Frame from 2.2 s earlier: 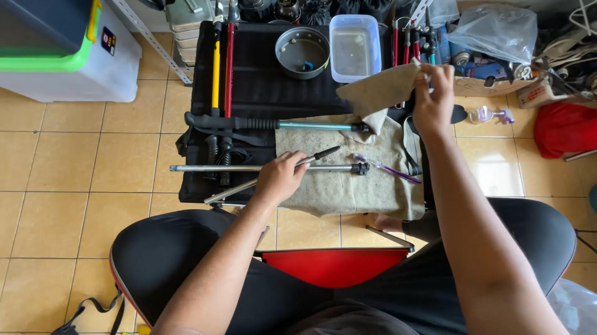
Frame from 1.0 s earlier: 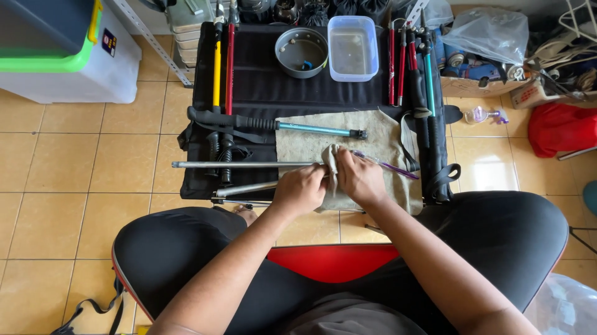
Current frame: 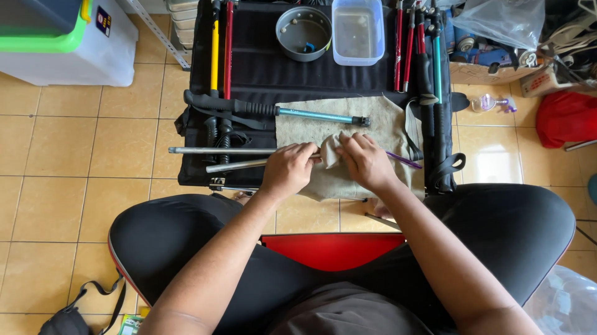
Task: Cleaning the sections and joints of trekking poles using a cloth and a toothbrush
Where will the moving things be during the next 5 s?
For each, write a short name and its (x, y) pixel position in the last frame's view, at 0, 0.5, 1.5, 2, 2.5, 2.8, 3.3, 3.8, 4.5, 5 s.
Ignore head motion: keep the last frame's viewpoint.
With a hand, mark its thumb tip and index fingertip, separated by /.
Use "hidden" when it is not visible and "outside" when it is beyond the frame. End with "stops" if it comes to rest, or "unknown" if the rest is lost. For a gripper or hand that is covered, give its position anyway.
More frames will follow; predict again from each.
silver pole section with black pointed tip: (275, 161) (283, 150) (281, 164) (275, 155) (274, 158) (273, 161) (279, 160) (275, 149) (279, 165) (288, 169)
beige wiping rag: (336, 163) (378, 140) (376, 163) (375, 157) (367, 159) (336, 166) (359, 181) (373, 170) (343, 179) (360, 178)
left hand: (312, 159)/(314, 154) (317, 150)/(318, 146) (312, 166)/(311, 165) (306, 149)/(306, 150) (309, 155)/(308, 155) (317, 163)/(305, 162) (330, 166)/(318, 159) (318, 150)/(308, 143) (322, 163)/(309, 165) (325, 172)/(324, 165)
right hand: (341, 150)/(339, 139) (398, 123)/(395, 115) (374, 124)/(373, 125) (379, 136)/(379, 120) (362, 151)/(370, 124) (337, 163)/(333, 152) (348, 143)/(349, 144) (384, 129)/(382, 136) (333, 165)/(335, 151) (361, 137)/(356, 142)

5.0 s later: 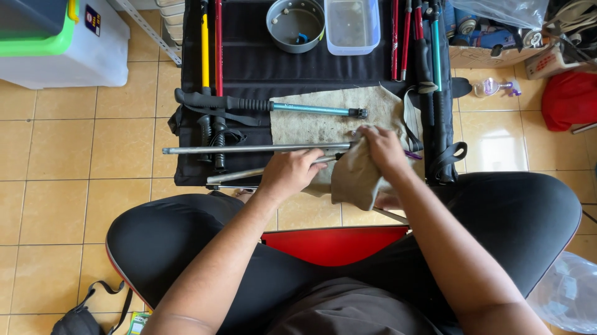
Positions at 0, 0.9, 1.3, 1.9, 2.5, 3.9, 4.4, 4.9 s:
silver pole section with black pointed tip: (284, 166) (262, 159) (267, 151) (271, 154) (278, 156) (277, 160) stops
beige wiping rag: (357, 172) (377, 169) stops
purple toothbrush: (411, 154) (381, 137) (375, 64) (364, 42) (366, 37) (360, 36) (363, 54) (369, 55)
silver pole section with black clamp: (263, 148) (263, 148) (263, 136) (266, 130) stops
left hand: (322, 167)/(321, 159) (288, 147)/(286, 141) (289, 137)/(284, 131) (292, 141)/(296, 125) (298, 149)/(304, 137) (300, 156)/(303, 152) (304, 151)/(301, 149) (304, 151)/(302, 150)
right hand: (358, 129)/(353, 134) (378, 141)/(385, 138) (378, 77)/(383, 72) (374, 54)/(363, 42) (374, 47)/(368, 39) (364, 47)/(356, 36) (369, 70)/(367, 56) (371, 79)/(373, 59)

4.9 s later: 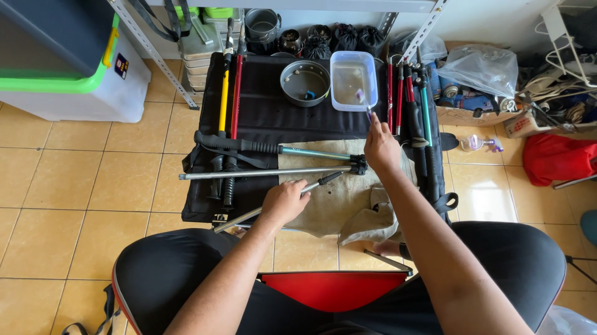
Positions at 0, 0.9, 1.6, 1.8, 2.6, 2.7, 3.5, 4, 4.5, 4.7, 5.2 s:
beige wiping rag: (373, 217) (373, 217) (373, 217) (373, 217) (366, 208) (367, 208) (382, 204) (384, 199) (383, 197) (384, 198) (394, 186)
purple toothbrush: (368, 113) (368, 116) (405, 160) (400, 209) (371, 178) (375, 182) (396, 189) (398, 194) (406, 185) (407, 182) (407, 160)
right hand: (370, 133)/(371, 116) (374, 138)/(372, 118) (420, 172)/(413, 171) (410, 215)/(411, 211) (374, 197)/(377, 190) (379, 198)/(386, 191) (402, 194)/(400, 192) (402, 198)/(404, 200) (414, 193)/(409, 198) (407, 196)/(414, 191) (405, 177)/(407, 159)

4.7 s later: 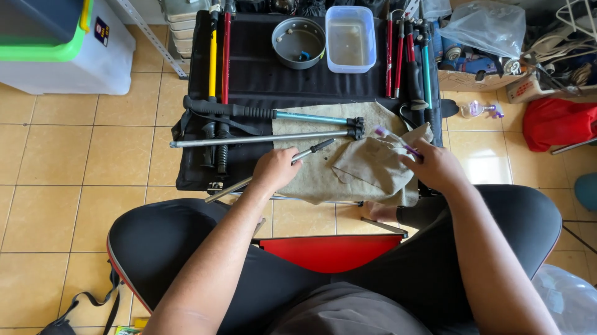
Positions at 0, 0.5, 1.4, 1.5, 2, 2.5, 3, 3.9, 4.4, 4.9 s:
beige wiping rag: (380, 161) (390, 148) stops
purple toothbrush: (404, 145) (404, 122) (341, 175) (348, 171) (349, 160) (340, 158) (330, 162) (330, 159) (332, 157) (332, 153)
left hand: (299, 163)/(297, 162) (300, 162)/(299, 157) (310, 168)/(309, 166) (311, 167)/(308, 167) (313, 162)/(312, 156) (303, 153)/(298, 150) (304, 156)/(303, 154) (302, 152)/(308, 137) (300, 153)/(310, 136) (307, 149)/(303, 148)
right hand: (404, 159)/(411, 154) (402, 139)/(404, 121) (342, 187)/(338, 162) (347, 181)/(345, 159) (348, 175)/(344, 145) (340, 170)/(335, 146) (337, 175)/(324, 150) (333, 170)/(325, 149) (340, 171)/(330, 149) (333, 166)/(325, 142)

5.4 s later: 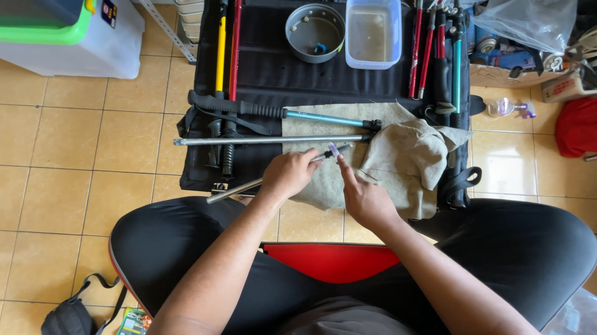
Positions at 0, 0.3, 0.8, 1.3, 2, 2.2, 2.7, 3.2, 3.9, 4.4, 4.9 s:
purple toothbrush: (346, 170) (349, 168) (349, 174) (347, 168) (346, 168) (344, 170) (355, 159) (341, 168) (348, 165) (340, 171) (345, 167)
right hand: (349, 187)/(338, 160) (351, 184)/(342, 155) (354, 191)/(343, 163) (350, 183)/(341, 154) (350, 184)/(339, 153) (349, 186)/(338, 156) (356, 172)/(352, 146) (347, 183)/(331, 159) (348, 174)/(340, 151) (345, 187)/(332, 158) (347, 181)/(337, 152)

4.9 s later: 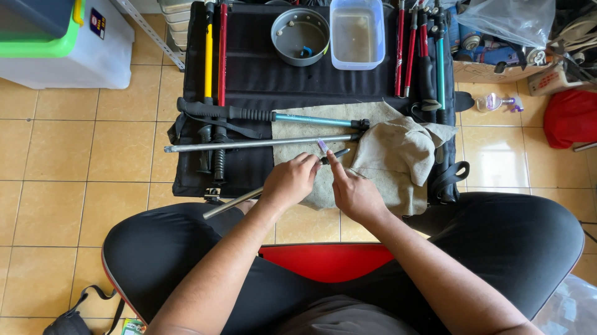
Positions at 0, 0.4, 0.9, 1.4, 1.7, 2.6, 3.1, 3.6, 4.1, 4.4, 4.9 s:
silver pole section with black pointed tip: (276, 183) (267, 181) (265, 181) (264, 178) (266, 179) (272, 180) (276, 183) (269, 181) (278, 180) stops
left hand: (316, 166)/(317, 167) (307, 160)/(307, 162) (304, 158)/(305, 160) (302, 158)/(302, 163) (306, 161)/(307, 163) (312, 166)/(312, 163) (315, 169)/(317, 165) (308, 162)/(307, 159) (316, 165)/(319, 164) (307, 158)/(308, 158) (307, 165)/(310, 162)
right hand: (338, 181)/(327, 152) (337, 185)/(324, 158) (338, 183)/(325, 156) (340, 189)/(326, 160) (340, 187)/(327, 159) (344, 190)/(332, 165) (342, 184)/(332, 157) (342, 192)/(330, 164) (341, 182)/(332, 156) stops

